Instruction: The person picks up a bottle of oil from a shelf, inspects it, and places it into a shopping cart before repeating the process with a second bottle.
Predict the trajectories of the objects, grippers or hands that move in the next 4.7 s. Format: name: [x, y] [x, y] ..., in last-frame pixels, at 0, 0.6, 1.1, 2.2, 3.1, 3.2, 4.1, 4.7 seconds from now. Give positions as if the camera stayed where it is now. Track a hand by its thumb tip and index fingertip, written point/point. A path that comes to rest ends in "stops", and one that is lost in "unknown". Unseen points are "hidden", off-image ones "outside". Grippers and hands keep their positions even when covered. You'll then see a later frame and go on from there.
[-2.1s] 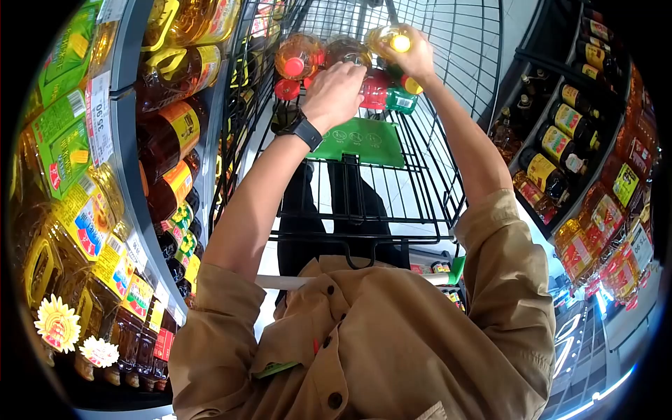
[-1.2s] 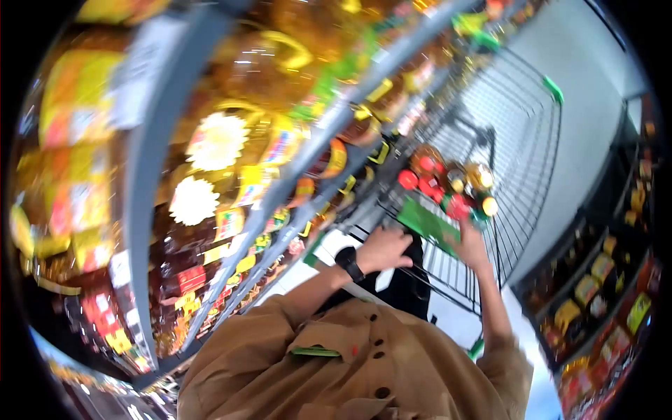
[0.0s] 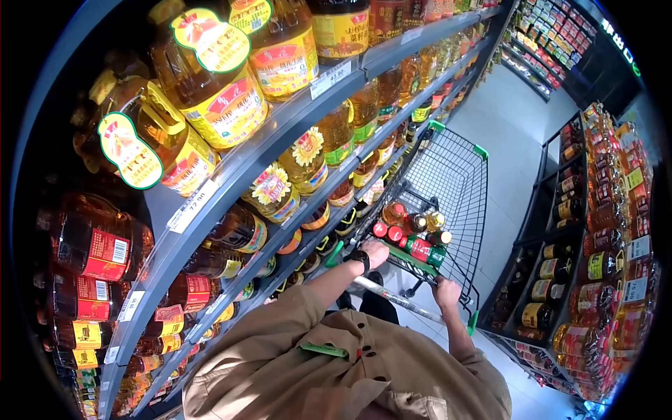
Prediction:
wire shopping cart with green trim: [425, 210] [445, 206] [465, 192] [474, 172] [466, 162] [467, 162] [477, 156] [477, 152]
left hand: [382, 254]/[379, 255] [402, 236]/[399, 238] [425, 217]/[422, 217] [438, 194]/[436, 197] [443, 200]/[437, 195] [443, 201]/[437, 196] [452, 192]/[446, 187] [456, 162]/[450, 159]
right hand: [433, 285]/[436, 281] [446, 267]/[452, 265] [467, 242]/[472, 239] [478, 219]/[483, 217] [477, 217]/[482, 216] [478, 217]/[482, 216] [485, 203]/[489, 204] [506, 206]/[504, 193]

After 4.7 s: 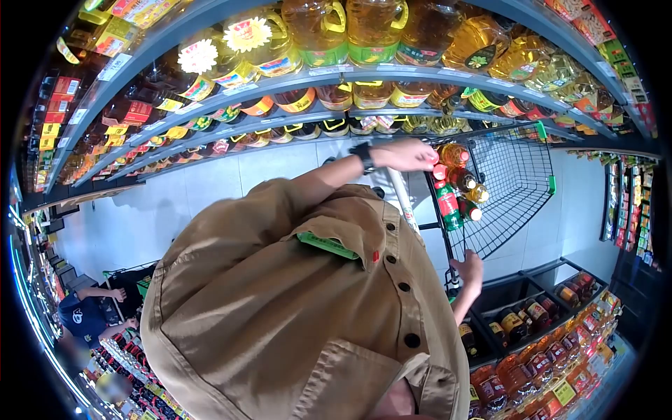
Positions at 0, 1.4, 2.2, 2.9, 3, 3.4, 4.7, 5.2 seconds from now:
corn oil bottle with green label: [316, 35] [318, 36] [352, 72] [442, 145] [443, 154] [446, 160] [429, 162] [428, 162]
left hand: [432, 169]/[434, 160] [329, 57]/[279, 34] [333, 95]/[315, 24] [456, 111]/[469, 119] [463, 116]/[472, 130] [475, 131]/[482, 140] [436, 154]/[458, 130] [438, 153]/[456, 134]
right hand: [452, 263]/[466, 251] [280, 22]/[303, 11] [309, 52]/[333, 23] [502, 117]/[489, 109] [505, 141]/[490, 127] [512, 158]/[491, 152] [494, 156]/[472, 161] [491, 161]/[469, 165]

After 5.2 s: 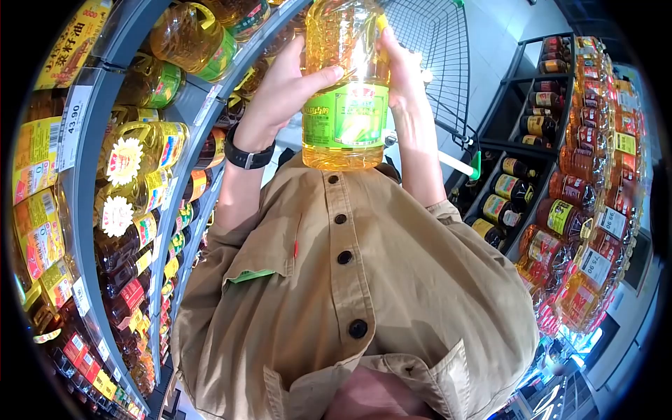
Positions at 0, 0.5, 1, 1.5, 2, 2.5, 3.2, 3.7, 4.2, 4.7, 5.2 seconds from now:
corn oil bottle with green label: [345, 82] [343, 87] [378, 91] [379, 100] [371, 100] [334, 100] [351, 100] [385, 101] [435, 83] [474, 114] [449, 46]
left hand: [341, 68]/[338, 39] [346, 75]/[328, 38] [365, 116]/[356, 67] [365, 132]/[357, 87] [354, 141]/[337, 80] [322, 91]/[335, 60] [337, 80]/[352, 67] [377, 86]/[386, 70] [430, 123]/[439, 79] [449, 169]/[456, 99] [447, 62]/[437, 7]
right hand: [388, 28]/[376, 49] [384, 30]/[356, 27] [396, 55]/[369, 36] [408, 62]/[368, 32] [402, 57]/[369, 29] [398, 36]/[373, 41] [404, 41]/[385, 45] [441, 53]/[418, 52] [480, 69]/[471, 83] [513, 124]/[503, 97] [479, 57]/[481, 56]

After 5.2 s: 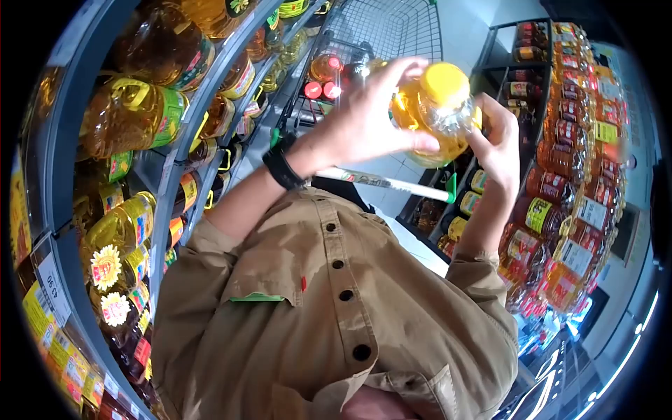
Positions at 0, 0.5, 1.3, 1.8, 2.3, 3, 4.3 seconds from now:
wire shopping cart with green trim: [378, 73] [378, 73] [378, 73] [378, 73] [378, 73] [380, 52] [373, 68]
corn oil bottle with green label: [433, 118] [391, 20] [353, 37] [348, 40] [344, 32] stops
left hand: [428, 143]/[422, 62] [391, 23]/outside [349, 36]/[349, 29] [348, 41]/[347, 32] [363, 118]/[352, 96] [358, 142]/[347, 121] [357, 133]/[348, 117]
right hand: [467, 124]/[469, 119] [397, 29]/[399, 22] [348, 48]/[348, 44] [347, 52]/[350, 47] [362, 71]/[363, 54] [397, 151]/[397, 134] [397, 137]/[401, 137]

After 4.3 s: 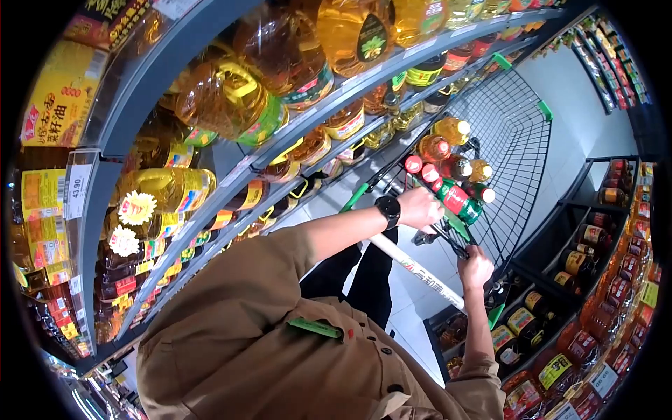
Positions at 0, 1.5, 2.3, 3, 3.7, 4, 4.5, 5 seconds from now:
wire shopping cart with green trim: [472, 173] [481, 163] [482, 162] [482, 163] [480, 166] [483, 169] [483, 176] [485, 170]
left hand: [431, 231]/[429, 212] [454, 207]/[453, 191] [454, 204]/[454, 190] [453, 203]/[454, 189] [455, 203]/[454, 189] [455, 205]/[451, 183] [455, 197]/[451, 185] [453, 193]/[450, 183]
right hand: [465, 252]/[468, 253] [476, 227]/[485, 230] [477, 224]/[486, 227] [476, 224]/[485, 227] [477, 226]/[486, 228] [478, 228]/[487, 229] [484, 230]/[487, 230] [486, 231]/[489, 230]

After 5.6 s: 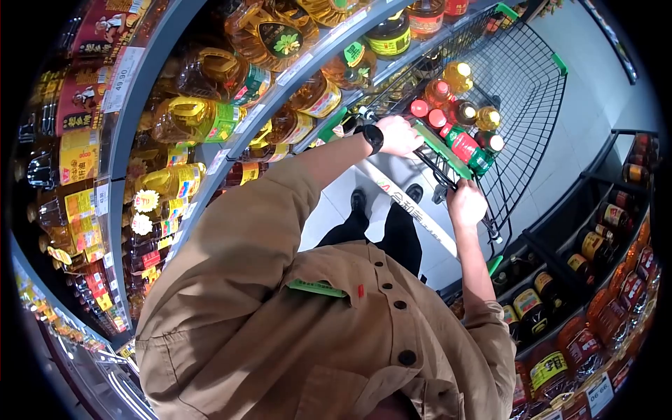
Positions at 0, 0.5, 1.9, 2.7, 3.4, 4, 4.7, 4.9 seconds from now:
wire shopping cart with green trim: [478, 121] [497, 112] [491, 67] [511, 65] [513, 71] [509, 65] stops
left hand: [413, 153]/[408, 140] [430, 129]/[422, 123] [449, 112]/[438, 102] [455, 103]/[452, 96] [432, 94]/[417, 97] [431, 94]/[417, 100] [383, 68]/[378, 71] [280, 35]/[255, 26]
right hand: [452, 190]/[460, 189] [466, 171]/[475, 172] [480, 138]/[489, 140] [496, 132]/[503, 132] [495, 132]/[504, 133] [494, 132]/[503, 134] [493, 135]/[504, 133] [499, 133]/[510, 115]

